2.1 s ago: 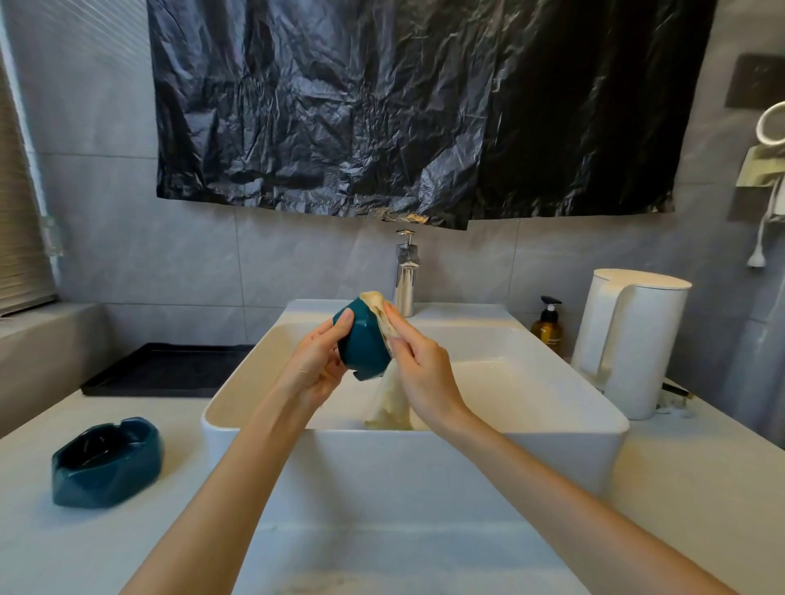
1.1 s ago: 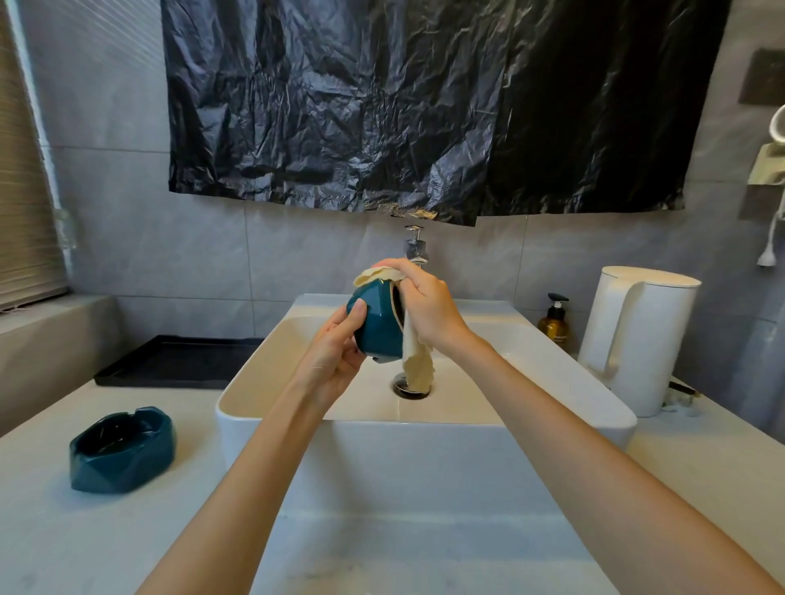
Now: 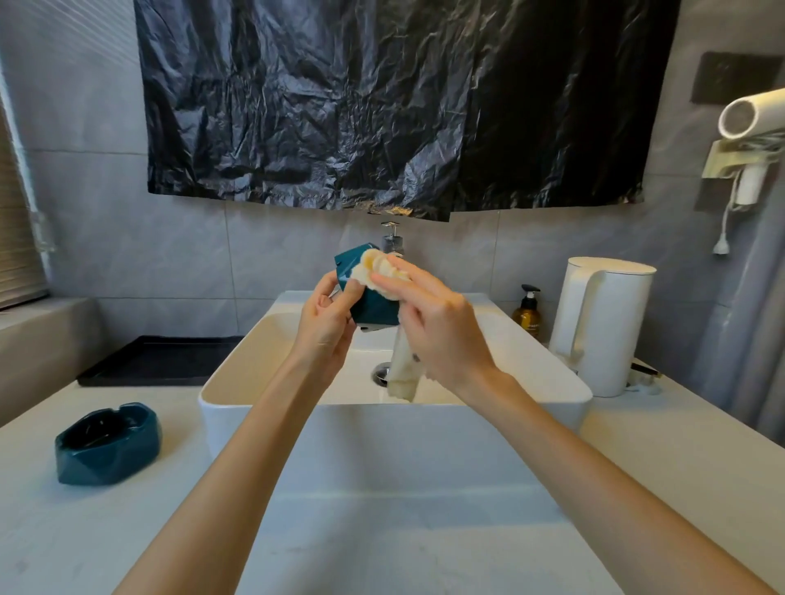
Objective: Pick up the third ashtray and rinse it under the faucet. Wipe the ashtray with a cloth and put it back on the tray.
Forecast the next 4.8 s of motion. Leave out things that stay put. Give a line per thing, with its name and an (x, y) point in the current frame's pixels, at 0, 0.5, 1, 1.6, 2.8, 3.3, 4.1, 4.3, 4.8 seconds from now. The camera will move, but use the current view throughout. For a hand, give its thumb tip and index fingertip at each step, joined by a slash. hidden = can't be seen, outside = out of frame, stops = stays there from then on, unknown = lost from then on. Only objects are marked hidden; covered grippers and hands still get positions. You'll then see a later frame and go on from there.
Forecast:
teal faceted ceramic ashtray: (367, 288) (493, 331) (536, 380) (347, 397) outside outside stops
teal faceted ceramic ashtray: (108, 444) (108, 444) (108, 444) (108, 444) (108, 444) (108, 444) (108, 445) (98, 420) (168, 276)
cream spotted cloth: (399, 331) (631, 400) (663, 502) stops
left hand: (361, 274)/(365, 263) (505, 318)/(506, 306) (544, 400)/(553, 392) (308, 449)/(335, 401) outside outside (100, 473)/(86, 454) (90, 454)/(86, 421) (149, 292)/(130, 253)
right hand: (407, 297)/(377, 271) (648, 392)/(622, 358) (586, 399)/(571, 313) (377, 455)/(362, 403) outside outside (147, 425)/(149, 430) (134, 400)/(143, 401) (218, 250)/(214, 248)

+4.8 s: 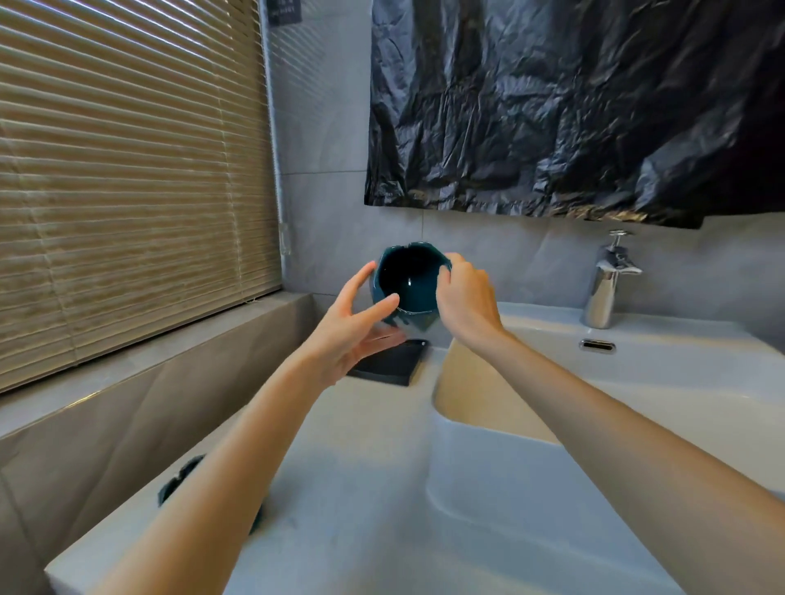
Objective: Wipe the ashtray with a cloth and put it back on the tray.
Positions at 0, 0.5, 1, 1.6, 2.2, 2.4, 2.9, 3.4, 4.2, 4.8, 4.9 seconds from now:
teal faceted ceramic ashtray: (411, 286) (600, 299) (712, 336) (718, 357) (734, 395) (729, 390) (717, 374) (743, 386) (747, 397) (729, 403) (717, 402)
left hand: (401, 301)/(380, 263) (584, 330)/(582, 257) (676, 370)/(709, 291) (695, 358)/(660, 322) (713, 388)/(688, 355) (711, 381)/(680, 353) (701, 367)/(667, 338) (720, 384)/(689, 334) (719, 389)/(689, 342) (716, 386)/(690, 350) (715, 387)/(689, 351)
right hand: (451, 262)/(441, 259) (632, 295)/(615, 262) (730, 342)/(741, 299) outside outside outside outside outside/(773, 275) (744, 345)/(728, 344) (726, 324)/(685, 316) (711, 333)/(671, 326)

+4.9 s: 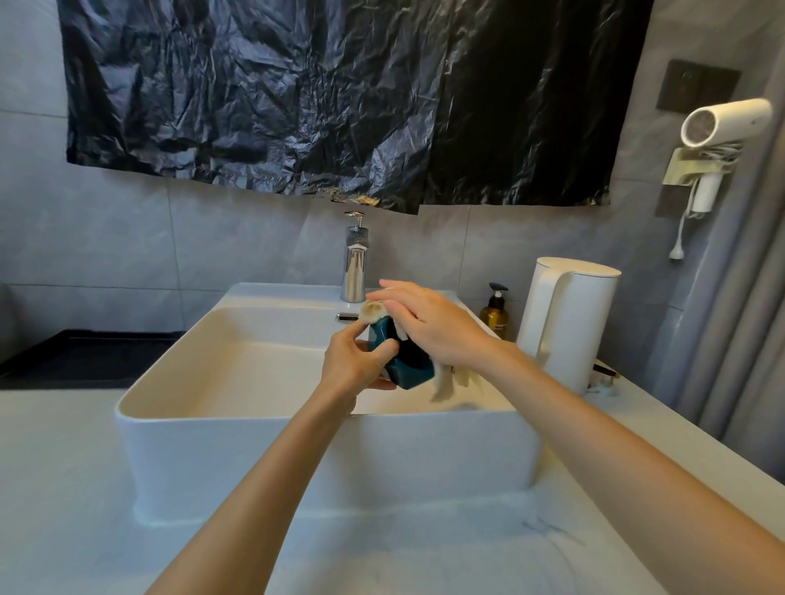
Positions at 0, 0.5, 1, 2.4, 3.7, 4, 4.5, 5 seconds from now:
teal faceted ceramic ashtray: (401, 352) (397, 349) (392, 317) (395, 322) (377, 298) (380, 298) (364, 301) (344, 307)
cream spotted cloth: (439, 364) (430, 360) (412, 344) (448, 340) (425, 357) (425, 309) (414, 324) (377, 332)
left hand: (397, 340)/(387, 314) (397, 344)/(386, 315) (379, 325)/(359, 294) (381, 325)/(385, 306) (357, 307)/(350, 283) (387, 317)/(361, 281) (360, 311)/(346, 289) (335, 307)/(336, 291)
right hand: (386, 296)/(367, 293) (389, 287)/(377, 299) (441, 277)/(430, 274) (384, 286)/(374, 274) (392, 293)/(395, 276) (407, 296)/(404, 248) (390, 279)/(371, 244) (349, 281)/(361, 251)

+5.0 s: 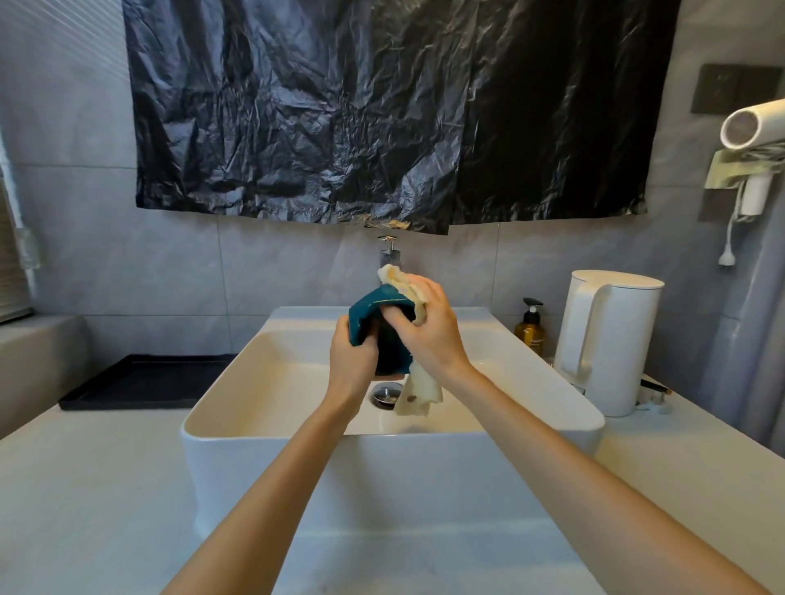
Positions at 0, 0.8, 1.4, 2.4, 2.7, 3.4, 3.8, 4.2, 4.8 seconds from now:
teal faceted ceramic ashtray: (381, 329) (369, 325) (355, 328) (422, 327) (408, 332) (389, 332) (391, 337) stops
cream spotted cloth: (416, 353) (404, 358) (390, 360) (450, 368) (451, 369) (417, 380) (426, 383) (420, 395) (424, 392)
left hand: (373, 329)/(374, 314) (356, 325)/(356, 315) (362, 308)/(387, 339) (402, 313)/(416, 318) (412, 319)/(432, 320) (380, 300)/(421, 315) (391, 304)/(421, 324) (392, 311)/(420, 325) (393, 315)/(417, 325)
right hand: (386, 304)/(396, 275) (417, 296)/(402, 284) (375, 308)/(380, 313) (428, 316)/(425, 322) (409, 316)/(420, 315) (396, 334)/(376, 330) (409, 325)/(393, 325) (403, 355)/(389, 363) (402, 357)/(406, 333)

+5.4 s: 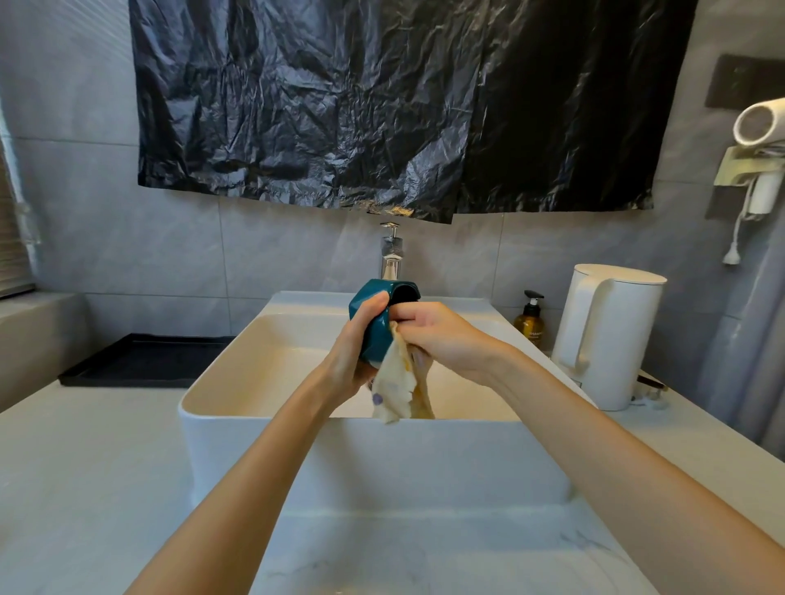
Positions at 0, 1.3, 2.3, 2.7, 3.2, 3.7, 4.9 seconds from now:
teal faceted ceramic ashtray: (383, 323) (384, 329) (386, 325) (384, 329) (386, 324) (370, 312) (420, 316)
cream spotted cloth: (400, 373) (419, 385) (428, 362) (427, 354) (427, 353) (422, 368) (453, 373)
left hand: (391, 295)/(409, 302) (388, 294)/(416, 310) (391, 296)/(415, 308) (392, 304)/(415, 312) (389, 302)/(413, 303) (363, 282)/(397, 290) (402, 325)/(399, 299)
right hand: (395, 332)/(369, 331) (390, 319)/(395, 311) (412, 287)/(403, 269) (425, 315)/(389, 274) (428, 303)/(418, 285) (412, 322)/(405, 336) (444, 326)/(442, 280)

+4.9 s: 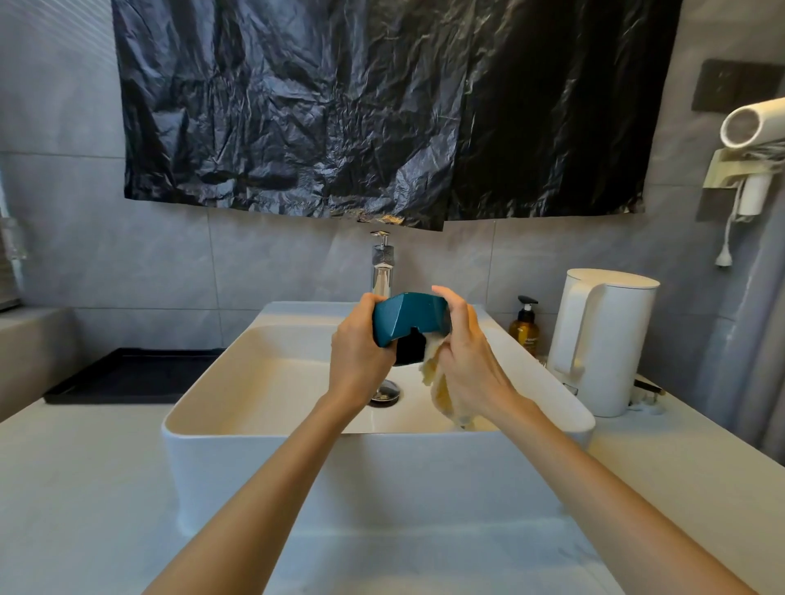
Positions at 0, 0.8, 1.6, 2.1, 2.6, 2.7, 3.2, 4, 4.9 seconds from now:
teal faceted ceramic ashtray: (411, 326) hidden (378, 329) (380, 318) (383, 309) (386, 312) (374, 328) (375, 330) (405, 327)
cream spotted cloth: (445, 384) (455, 352) (437, 367) (408, 365) (407, 364) (423, 367) (434, 364) (449, 365) (444, 374)
left hand: (393, 336)/(389, 310) (374, 326)/(372, 325) (376, 345)/(368, 315) (378, 313)/(366, 301) (386, 314)/(376, 300) (394, 318)/(374, 296) (376, 342)/(372, 318) (374, 336)/(374, 317) (404, 330)/(381, 293)
right hand: (435, 336)/(431, 289) (374, 324)/(364, 300) (397, 297)/(381, 284) (423, 284)/(398, 284) (429, 272)/(410, 283) (422, 270)/(407, 275) (384, 295)/(374, 287) (387, 295)/(375, 291) (436, 284)/(424, 306)

